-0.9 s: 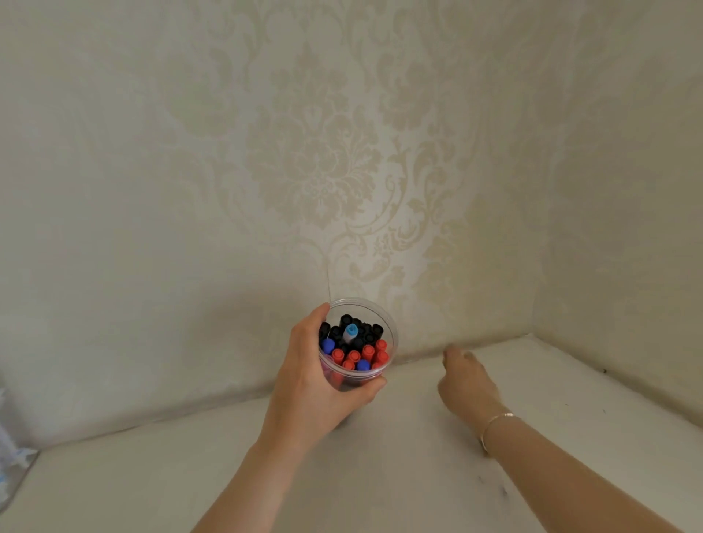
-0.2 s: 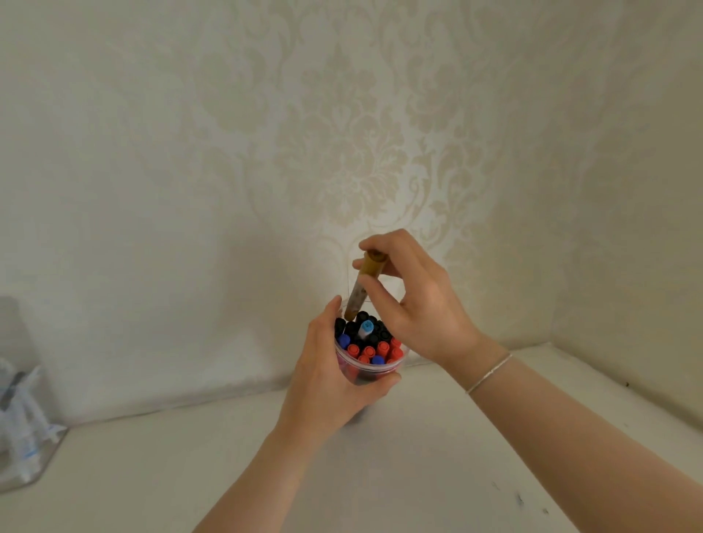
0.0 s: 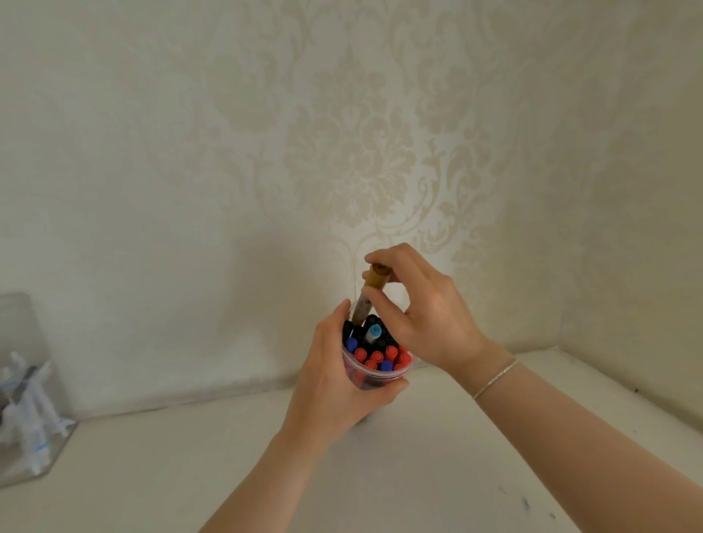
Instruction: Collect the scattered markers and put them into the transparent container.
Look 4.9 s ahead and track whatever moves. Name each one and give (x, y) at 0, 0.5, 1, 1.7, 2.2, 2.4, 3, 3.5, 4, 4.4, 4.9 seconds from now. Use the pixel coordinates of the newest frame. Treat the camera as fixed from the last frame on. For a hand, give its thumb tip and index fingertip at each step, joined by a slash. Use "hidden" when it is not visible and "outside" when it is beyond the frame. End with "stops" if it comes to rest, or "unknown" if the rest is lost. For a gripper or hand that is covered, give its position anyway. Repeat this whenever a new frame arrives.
transparent round jar of markers: (373, 365) (374, 364) (372, 356) (384, 364) (381, 362) (383, 364) (384, 370) (375, 365) (381, 363) (428, 365) (504, 382)
marker with mustard-yellow cap: (368, 296) (366, 309) (360, 305) (372, 308) (374, 307) (373, 315) (368, 319) (364, 322) (365, 326) (413, 318) (493, 326)
left hand: (408, 386)/(352, 300) (413, 383)/(358, 298) (406, 373)/(356, 297) (416, 382)/(365, 302) (415, 384)/(366, 296) (412, 392)/(364, 300) (413, 399)/(366, 294) (402, 394)/(352, 300) (403, 396)/(372, 313) (464, 378)/(418, 299) (538, 368)/(477, 297)
right hand: (368, 283)/(365, 260) (366, 297)/(376, 301) (350, 292)/(361, 288) (371, 320)/(378, 324) (366, 307)/(384, 299) (369, 302)/(373, 300) (377, 310)/(375, 310) (369, 308)/(375, 275) (369, 319)/(358, 317) (434, 322)/(414, 297) (516, 302)/(501, 309)

